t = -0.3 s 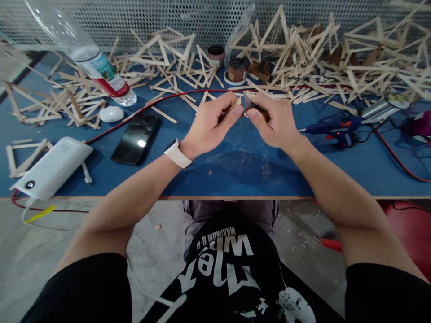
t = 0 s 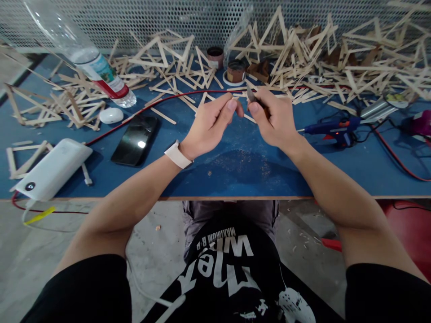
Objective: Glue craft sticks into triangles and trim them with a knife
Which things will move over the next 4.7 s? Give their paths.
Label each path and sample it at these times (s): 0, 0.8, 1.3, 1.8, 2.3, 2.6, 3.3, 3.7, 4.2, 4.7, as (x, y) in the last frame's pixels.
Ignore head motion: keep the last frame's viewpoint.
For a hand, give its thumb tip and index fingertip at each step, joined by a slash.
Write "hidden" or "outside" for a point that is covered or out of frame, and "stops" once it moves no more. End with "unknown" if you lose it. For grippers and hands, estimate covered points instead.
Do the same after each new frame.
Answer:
yellow utility knife: (257, 104) (250, 121) (291, 124) stops
blue hot glue gun: (337, 129) (337, 129) (337, 129) (337, 129) (337, 129) (337, 129) (337, 129) (337, 129) (337, 129) (348, 118)
craft stick triangle: hidden (215, 105) (215, 105) (215, 105) (214, 104) (214, 92) (226, 149) stops
trimmed craft stick: (236, 99) (194, 81) (232, 115) (238, 110) (239, 103) (250, 93) (234, 122) (229, 114) (229, 125) (226, 118)
left hand: (237, 101)/(240, 119) (213, 73)/(203, 94) (228, 132)/(235, 88) (214, 106)/(210, 106) (206, 111)/(212, 109) (209, 106)/(217, 102) (230, 121)/(234, 116) (236, 110)/(226, 115) (234, 132)/(228, 133) (229, 124)/(227, 127)
right hand: (251, 106)/(246, 113) (240, 112)/(254, 112) (232, 121)/(231, 109) (239, 109)/(248, 114) (247, 103)/(250, 106) (257, 91)/(257, 91) (237, 123)/(240, 120) (232, 129)/(233, 129) (337, 120)/(381, 98) (325, 124)/(331, 128)

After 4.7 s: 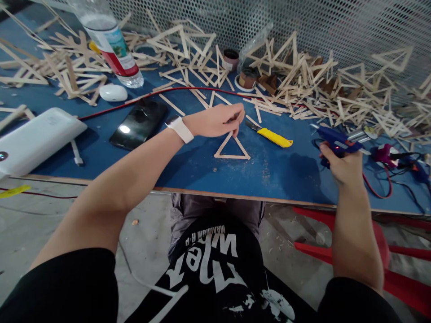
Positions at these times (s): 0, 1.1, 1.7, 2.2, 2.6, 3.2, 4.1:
blue hot glue gun: (338, 140) (315, 124) (282, 109) (278, 115) (278, 118) (268, 123) (272, 128)
craft stick triangle: (232, 149) (241, 142) (242, 146) (236, 150) stops
trimmed craft stick: (238, 120) hidden hidden (246, 117) (242, 116) (241, 125) (231, 132)
left hand: (240, 127)/(237, 129) (237, 135)/(238, 129) (237, 139)/(233, 135) (254, 115)/(248, 127) (250, 113)/(247, 121) (246, 132)/(240, 134) (239, 136)/(235, 140)
right hand: (318, 141)/(321, 145) (294, 128)/(304, 128) (261, 115)/(268, 117) (263, 118)/(262, 120) (265, 120)/(263, 125) (259, 126)/(252, 130) (265, 129)/(265, 136)

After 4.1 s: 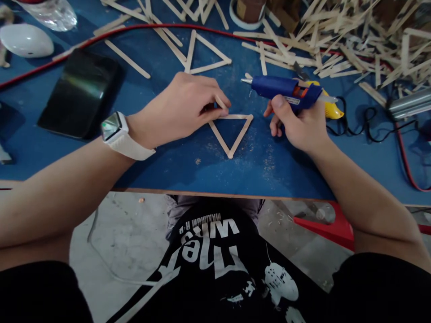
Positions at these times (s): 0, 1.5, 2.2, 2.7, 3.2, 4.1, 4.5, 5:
blue hot glue gun: (284, 91) (271, 105) (272, 104) (270, 104) (268, 105) (270, 107) stops
right hand: (273, 94)/(273, 106) (256, 108)/(273, 128) (257, 108)/(277, 130) (255, 108)/(279, 132) (252, 108)/(276, 132) (255, 110)/(280, 131) (252, 112)/(278, 133) (251, 111)/(279, 134)

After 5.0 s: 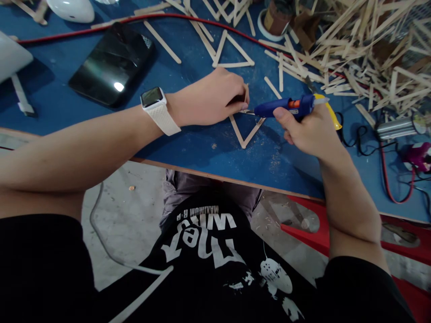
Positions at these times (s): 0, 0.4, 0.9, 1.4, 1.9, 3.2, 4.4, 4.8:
blue hot glue gun: (287, 108) (289, 107) (288, 105) (286, 105) (291, 105) (360, 4) (301, 99) (301, 99)
trimmed craft stick: (247, 92) (247, 92) (247, 92) (247, 92) (247, 93) (246, 94) (252, 102) (259, 103)
left hand: (247, 105)/(241, 111) (247, 105)/(242, 113) (247, 103)/(242, 114) (247, 104)/(240, 115) (247, 103)/(242, 116) (247, 103)/(242, 116) (253, 106)/(252, 112) (251, 109)/(247, 117)
right hand: (274, 107)/(289, 133) (276, 106)/(290, 131) (276, 104)/(289, 130) (273, 105)/(288, 128) (279, 105)/(288, 127) outside/(333, 13) unknown

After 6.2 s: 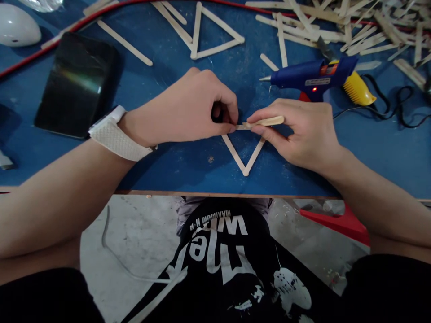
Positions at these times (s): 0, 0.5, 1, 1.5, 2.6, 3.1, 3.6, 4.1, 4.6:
trimmed craft stick: (264, 123) (259, 127) (258, 128) (254, 131) (250, 133) stops
right hand: (250, 128)/(245, 122) (249, 131)/(244, 125) (252, 132)/(245, 129) (250, 135)/(241, 132) (248, 132)/(233, 127) stops

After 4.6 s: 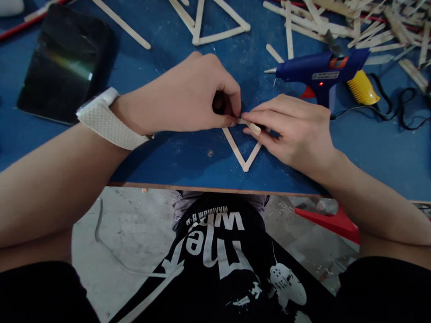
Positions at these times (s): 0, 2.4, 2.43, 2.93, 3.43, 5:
blue hot glue gun: (323, 70) (323, 70) (323, 70) (327, 52) (322, 91) hidden
left hand: (239, 117)/(236, 121) (231, 118)/(231, 121) (231, 117)/(231, 122) (238, 121)/(236, 122) (236, 132)/(246, 132) (237, 135)/(253, 137)

